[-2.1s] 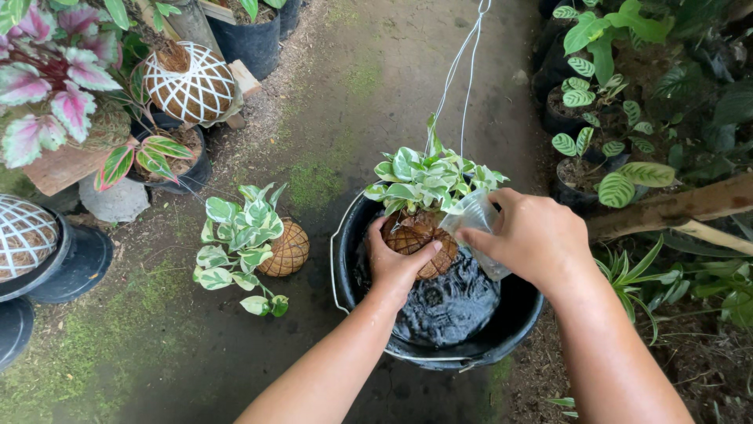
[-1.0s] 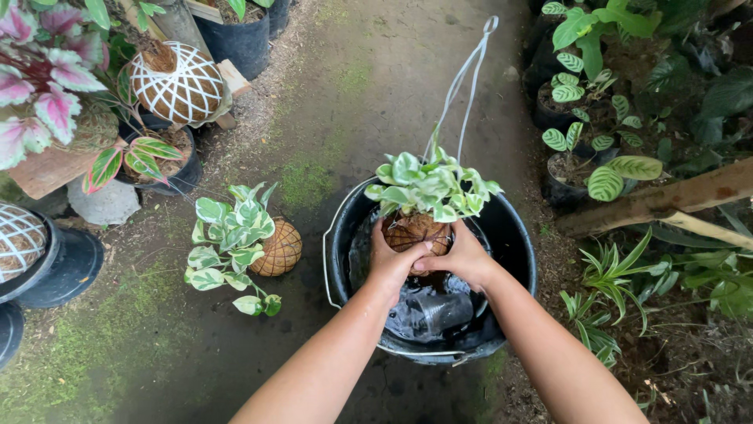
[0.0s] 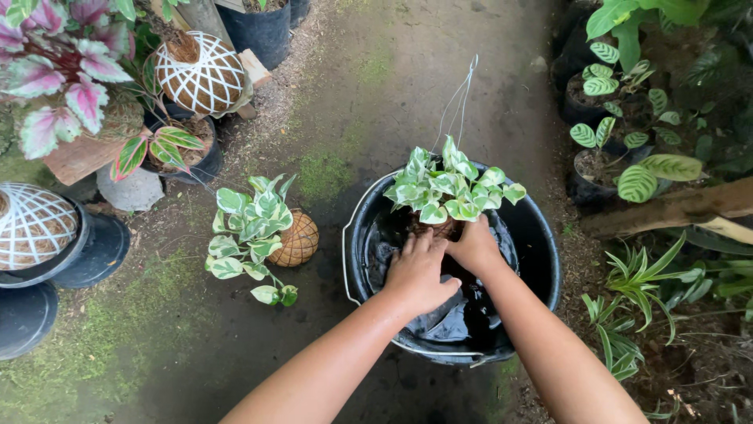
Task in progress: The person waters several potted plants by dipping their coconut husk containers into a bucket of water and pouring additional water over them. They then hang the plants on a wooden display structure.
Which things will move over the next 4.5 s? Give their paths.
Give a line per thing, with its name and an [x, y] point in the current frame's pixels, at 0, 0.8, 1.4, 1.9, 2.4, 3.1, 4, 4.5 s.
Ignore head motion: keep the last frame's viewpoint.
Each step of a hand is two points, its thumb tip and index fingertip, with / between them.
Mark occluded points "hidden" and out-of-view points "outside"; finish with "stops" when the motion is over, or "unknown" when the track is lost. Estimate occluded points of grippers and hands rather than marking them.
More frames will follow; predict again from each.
variegated pothos in coconut husk ball with wire hanger: [445, 200] [435, 207] [438, 209] [434, 213] [432, 219] [467, 287] stops
variegated pothos in coconut husk ball with trailing stem: [266, 236] [266, 236] [264, 234] [259, 230] [267, 206] [329, 166] [438, 205] [448, 209]
clear plastic cup: [438, 316] [438, 316] [438, 316] [438, 316] [438, 316] [415, 297] [523, 240] [521, 233]
left hand: [456, 285]/[440, 239] [330, 250]/[307, 255] [312, 223]/[252, 250] [298, 213]/[262, 257] [308, 209]/[247, 212] [359, 216]/[321, 181] [452, 250]/[408, 200] [467, 253]/[410, 203]
right hand: [431, 239]/[457, 196] [438, 248]/[462, 216] [418, 251]/[433, 224] [413, 246]/[417, 233] [424, 247]/[424, 239] [417, 317]/[402, 279] [501, 252]/[522, 206] [499, 251]/[531, 201]

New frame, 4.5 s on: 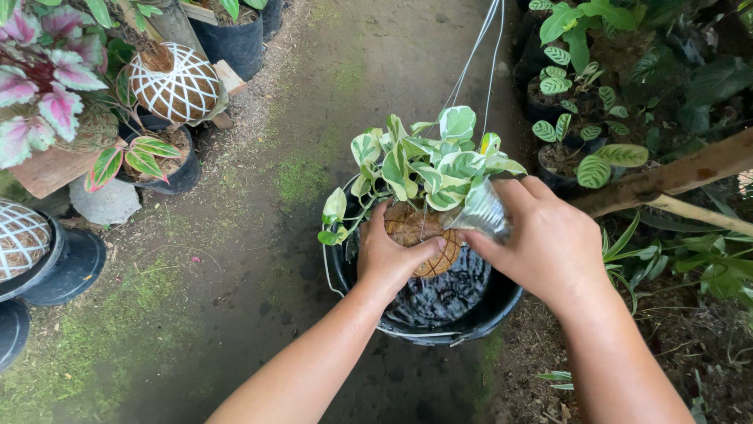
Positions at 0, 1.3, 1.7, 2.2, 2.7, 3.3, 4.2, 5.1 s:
variegated pothos in coconut husk ball with trailing stem: [420, 203] [394, 188] [405, 192] [409, 193] [407, 187] [393, 172] stops
clear plastic cup: [480, 212] [474, 254] [478, 215] [475, 200] [479, 188] [447, 212] [473, 172] [483, 175]
left hand: [441, 245]/[385, 201] [412, 229]/[369, 187] [427, 234]/[372, 194] [431, 235]/[377, 196] [428, 226]/[378, 192] [412, 213]/[367, 175] [418, 217]/[374, 185] [414, 214]/[375, 186]
right hand: [468, 238]/[494, 189] [469, 286]/[455, 245] [473, 237]/[489, 202] [470, 226]/[495, 188] [480, 214]/[497, 171] [442, 231]/[458, 208] [475, 201]/[484, 173] [484, 201]/[494, 170]

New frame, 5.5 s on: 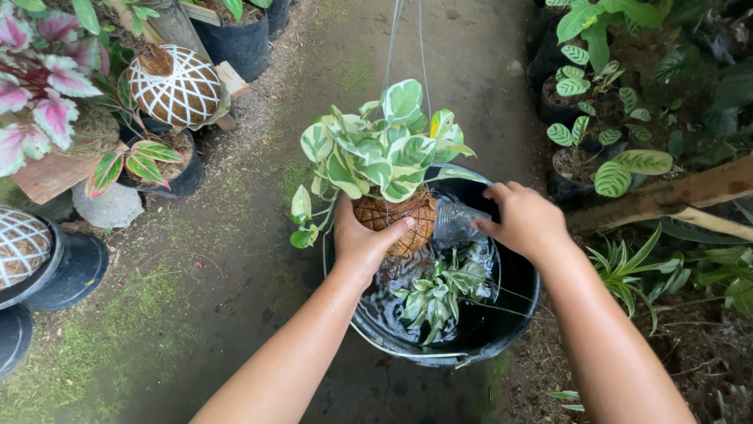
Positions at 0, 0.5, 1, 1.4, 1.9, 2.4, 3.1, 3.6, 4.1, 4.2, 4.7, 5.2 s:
variegated pothos in coconut husk ball with wire hanger: [435, 294] [432, 288] [433, 276] [464, 291] [520, 276] [542, 267] [527, 268] [508, 261] [512, 281] [511, 280] [541, 304] [539, 290]
variegated pothos in coconut husk ball with trailing stem: [391, 186] [392, 188] [387, 194] [389, 196] [400, 230] [405, 246] [405, 253] [404, 311] stops
left hand: [411, 222]/[371, 183] [414, 225]/[373, 185] [414, 220]/[369, 182] [417, 225]/[364, 186] [424, 255]/[372, 227] [428, 277]/[377, 238] [412, 289]/[396, 250] [403, 235]/[406, 226] [622, 152]/[607, 110] [630, 133]/[627, 113] [708, 98]/[697, 119] outside
right hand: [477, 231]/[489, 199] [526, 304]/[527, 292] [513, 209]/[505, 221] [564, 183]/[564, 200] outside/[747, 169] outside outside [732, 48]/[736, 106] [658, 58]/[638, 101] [660, 73]/[644, 113] outside outside

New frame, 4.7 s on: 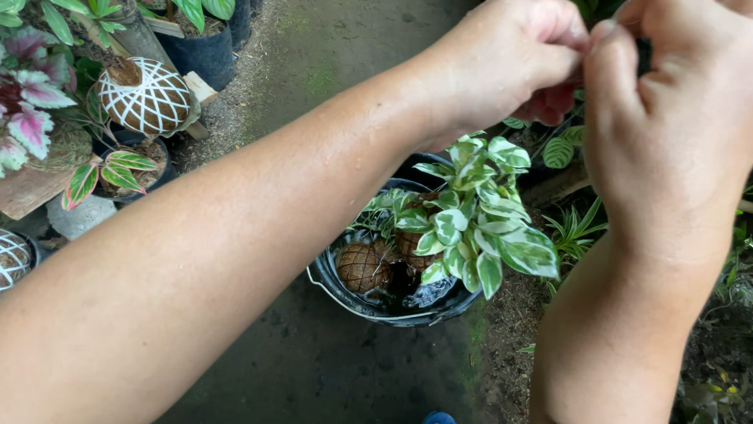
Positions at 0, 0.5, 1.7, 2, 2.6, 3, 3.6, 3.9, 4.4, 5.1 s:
variegated pothos in coconut husk ball with wire hanger: [461, 224] [474, 226] [465, 183] [449, 185] [438, 188] [440, 182] [423, 191] [424, 188] [420, 205] [420, 201]
left hand: [590, 63]/[584, 80] outside/[642, 26] [440, 31]/outside [366, 173]/[395, 179] [379, 182]/[404, 187] [366, 182]/[379, 170] [372, 189]/[393, 186] [364, 183]/[388, 184] [377, 193]/[402, 195] [361, 185]/[392, 186]
right hand: [627, 70]/[619, 66] [675, 148]/[705, 127] [435, 249]/[452, 194] [434, 255]/[435, 204] [417, 253]/[429, 193] [406, 233]/[436, 189] [409, 264]/[416, 206] [403, 258]/[422, 200] [417, 275]/[432, 189] [397, 262]/[420, 205]

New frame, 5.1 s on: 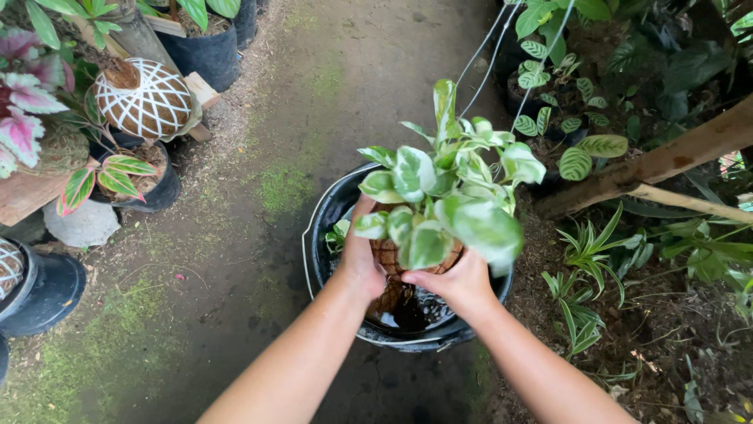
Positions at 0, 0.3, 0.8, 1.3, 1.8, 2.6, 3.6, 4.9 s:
variegated pothos in coconut husk ball with wire hanger: [429, 214] [421, 210] [420, 230] [424, 207] [433, 224] [432, 209] [460, 170] [439, 178]
left hand: [368, 196]/[399, 197] [366, 212]/[393, 206] [367, 210]/[401, 210] [362, 207]/[385, 203] [370, 214]/[394, 209] [366, 187]/[408, 190] [358, 187]/[381, 171] [371, 194]/[402, 184]
right hand: [404, 279]/[429, 218] [398, 276]/[443, 204] [405, 300]/[427, 220] [400, 276]/[443, 211] [516, 217]/[463, 196] [496, 209]/[451, 195] [496, 194]/[468, 173] [496, 205]/[471, 182]

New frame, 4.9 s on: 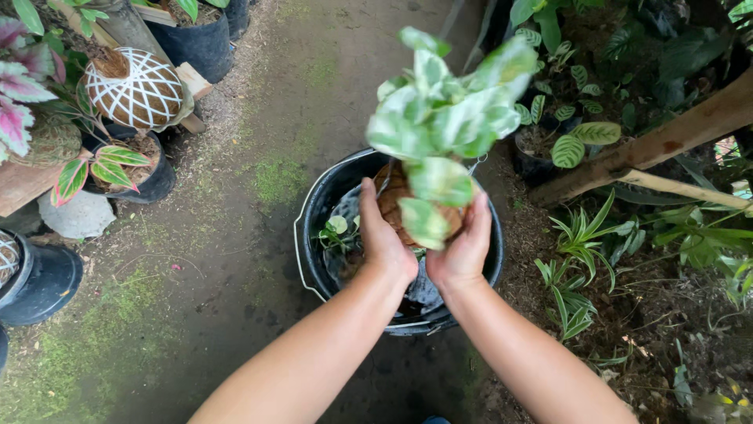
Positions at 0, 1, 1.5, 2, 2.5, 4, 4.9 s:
variegated pothos in coconut husk ball with wire hanger: [431, 165] [451, 186] [437, 182] [456, 159] [430, 181] [424, 158] [482, 113]
left hand: [363, 182]/[395, 172] [368, 187]/[411, 186] [363, 196]/[397, 196] [365, 176]/[382, 166] [362, 200]/[389, 191] [347, 181]/[383, 162] [368, 101]/[411, 117]
right hand: [488, 191]/[463, 169] [493, 198]/[463, 177] [487, 190]/[457, 174] [504, 188]/[460, 164] [500, 197]/[448, 177] [486, 179]/[454, 157] [561, 117]/[516, 100]

